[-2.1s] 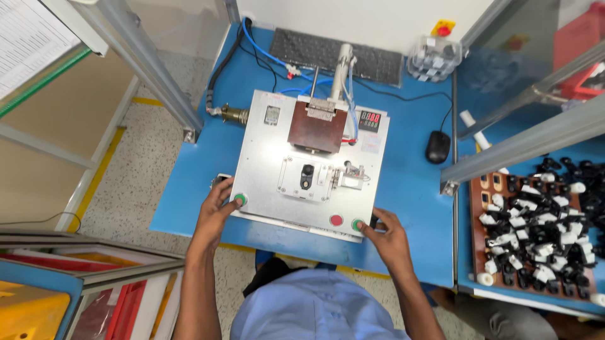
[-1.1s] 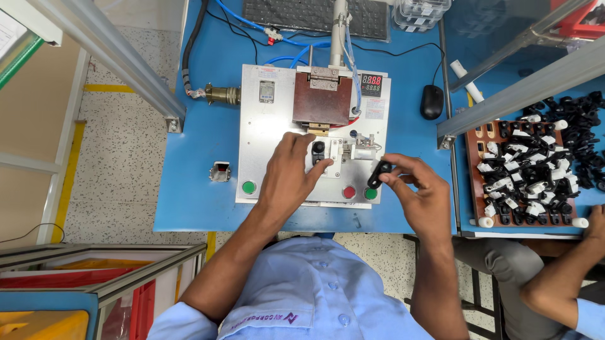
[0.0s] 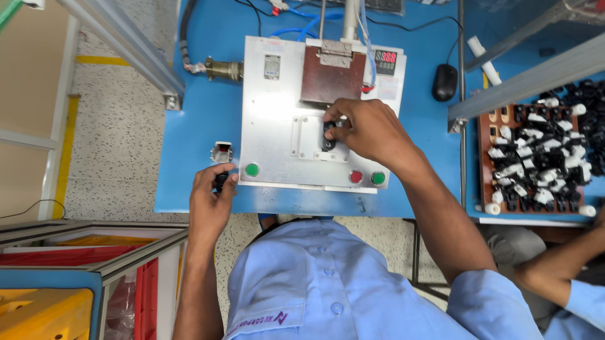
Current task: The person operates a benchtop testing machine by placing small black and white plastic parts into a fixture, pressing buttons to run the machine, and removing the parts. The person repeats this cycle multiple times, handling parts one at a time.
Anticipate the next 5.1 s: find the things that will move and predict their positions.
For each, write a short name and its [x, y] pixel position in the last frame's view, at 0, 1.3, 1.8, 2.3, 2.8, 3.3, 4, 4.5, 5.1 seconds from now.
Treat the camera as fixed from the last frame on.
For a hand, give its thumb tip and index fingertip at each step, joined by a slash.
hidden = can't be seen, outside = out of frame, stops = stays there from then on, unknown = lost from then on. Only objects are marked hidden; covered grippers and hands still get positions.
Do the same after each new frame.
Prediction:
black and white plastic part: [220, 179] [318, 181] [325, 194] [313, 185] [319, 190] [313, 184] [340, 213] [329, 198] [238, 177]
black and white plastic part: [329, 135] [376, 208] [376, 194] [372, 200] [361, 183] [361, 189] [368, 194] [378, 193] hidden
left hand: [235, 175]/[232, 165] [306, 184]/[316, 160] [317, 198]/[330, 175] [305, 188]/[314, 166] [311, 195]/[321, 173] [304, 190]/[310, 166] [346, 242]/[342, 207] [326, 213]/[332, 181] [240, 195]/[234, 172]
right hand: [329, 132]/[325, 118] [382, 192]/[371, 196] [338, 203]/[340, 197] [340, 199]/[332, 186] [333, 192]/[330, 183] [339, 194]/[325, 177] [349, 213]/[343, 195] [351, 211]/[349, 192] [357, 181]/[357, 180]

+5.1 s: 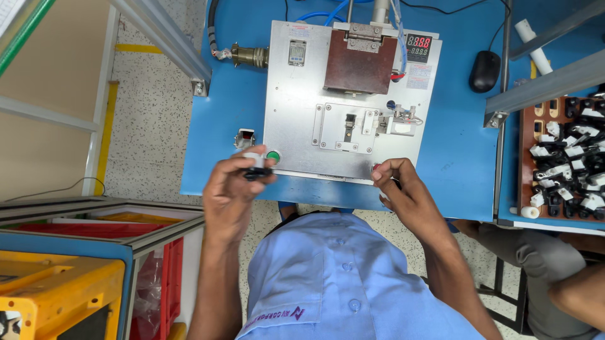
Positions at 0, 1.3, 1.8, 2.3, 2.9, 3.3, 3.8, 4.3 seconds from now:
left hand: [256, 185]/[251, 161] [271, 146]/[259, 120] [282, 150]/[263, 135] [271, 144]/[268, 141] [269, 146]/[269, 139] [264, 147]/[265, 135] [345, 108]/[339, 98] [346, 105]/[328, 90]
right hand: [375, 175]/[375, 174] [349, 115]/[364, 111] [343, 112]/[357, 109] [358, 141]/[345, 122] [405, 156]/[397, 152] [398, 154]/[391, 149] [471, 152]/[474, 141] [537, 143]/[529, 130]

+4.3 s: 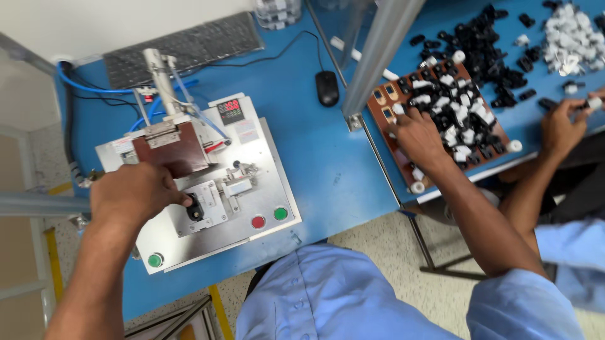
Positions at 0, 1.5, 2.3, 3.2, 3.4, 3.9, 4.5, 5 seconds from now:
black and white plastic part: [194, 207] [194, 207] [194, 207] [109, 267] [128, 266] [138, 283] [154, 277] hidden
black and white plastic part: hidden hidden [286, 221] [199, 220] [200, 218] [192, 219] stops
left hand: [190, 204]/[169, 200] [171, 267]/[160, 249] [179, 243]/[159, 225] [101, 281]/[84, 271] [118, 285]/[100, 279] [143, 271]/[138, 266] [170, 272]/[162, 260] [162, 229]/[159, 223]
right hand: [400, 137]/[388, 130] [295, 215]/[308, 203] [291, 225]/[288, 207] [201, 221]/[210, 206] [205, 213]/[210, 206] [232, 215]/[221, 213] [284, 222]/[287, 222] [277, 219]/[280, 218]

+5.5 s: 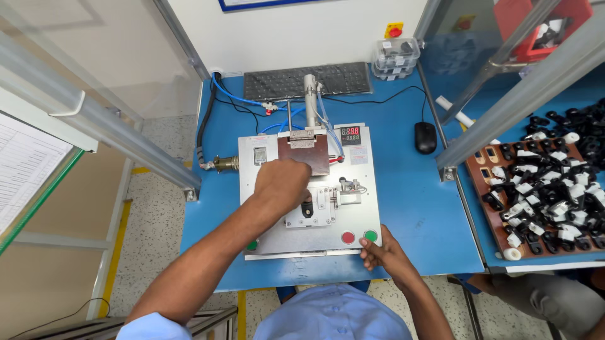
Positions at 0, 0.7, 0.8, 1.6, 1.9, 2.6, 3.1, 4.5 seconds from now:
black and white plastic part: hidden hidden [251, 217] [235, 254] [231, 252] [276, 224] [220, 241] hidden
black and white plastic part: [307, 206] [307, 206] [307, 206] [307, 206] [307, 206] [307, 206] [243, 228] hidden
black and white plastic part: hidden hidden hidden hidden hidden [438, 189] [320, 214] [318, 206]
left hand: [308, 196]/[300, 185] [305, 200]/[287, 196] [273, 214]/[256, 213] [253, 249]/[245, 241] [252, 246]/[243, 238] [295, 223]/[285, 211] [236, 226]/[236, 215] [139, 312]/[128, 311]
right hand: [363, 239]/[365, 231] [366, 238]/[372, 231] [367, 236]/[370, 232] [373, 232]/[366, 224] [424, 215]/[419, 209] [441, 194]/[444, 178] [319, 215]/[315, 201] [388, 233]/[393, 228]

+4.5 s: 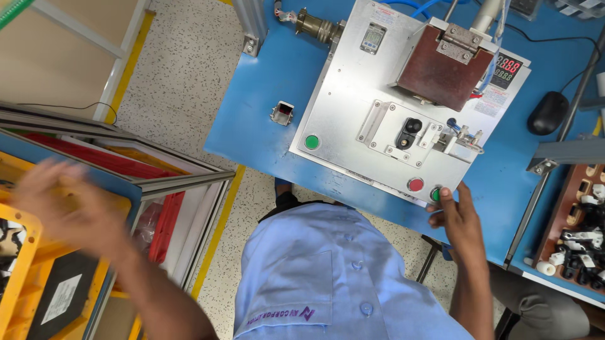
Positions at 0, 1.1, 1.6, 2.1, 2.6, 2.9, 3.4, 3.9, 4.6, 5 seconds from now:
black and white plastic part: hidden hidden hidden [515, 206] hidden hidden hidden hidden hidden [500, 228]
left hand: [150, 153]/[137, 146] [411, 121]/[416, 104] [413, 104]/[411, 89] [413, 113]/[405, 107] [312, 133]/[298, 105] [303, 139]/[297, 109] [307, 139]/[299, 110] [307, 138]/[299, 111] [313, 143]/[304, 109] [378, 144]/[378, 115]
right hand: [446, 188]/[448, 183] [565, 196]/[588, 186] [593, 200]/[601, 188] [514, 202]/[514, 187] [434, 186]/[435, 178] [429, 187]/[433, 182] [430, 185]/[434, 182] [426, 185]/[434, 180] [435, 194]/[441, 185] [497, 226]/[505, 216]

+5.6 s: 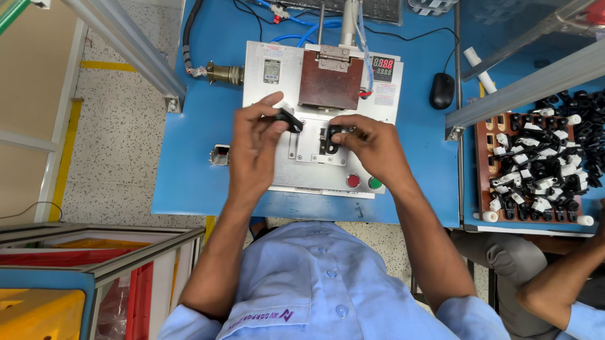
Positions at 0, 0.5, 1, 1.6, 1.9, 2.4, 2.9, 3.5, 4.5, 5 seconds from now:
black and white plastic part: [288, 119] [284, 157] [244, 172] hidden hidden hidden hidden hidden [222, 173] [252, 161]
black and white plastic part: [332, 139] [322, 138] stops
black and white plastic part: hidden hidden hidden hidden hidden hidden hidden [405, 176] [386, 177] [434, 164]
left hand: [284, 128]/[277, 113] [290, 172]/[264, 149] [218, 166]/[237, 153] [242, 172]/[231, 152] [235, 169]/[224, 149] [313, 123]/[304, 116] [317, 125]/[303, 108] [310, 132]/[287, 125] [245, 174]/[238, 163] [277, 163]/[264, 145]
right hand: [337, 139]/[332, 122] [325, 137]/[337, 130] [366, 167]/[367, 152] [367, 177]/[362, 176] [362, 174]/[357, 169] [491, 155]/[487, 137] [494, 134]/[500, 127] [406, 171]/[403, 163] [373, 182]/[379, 171] [432, 164]/[439, 151]

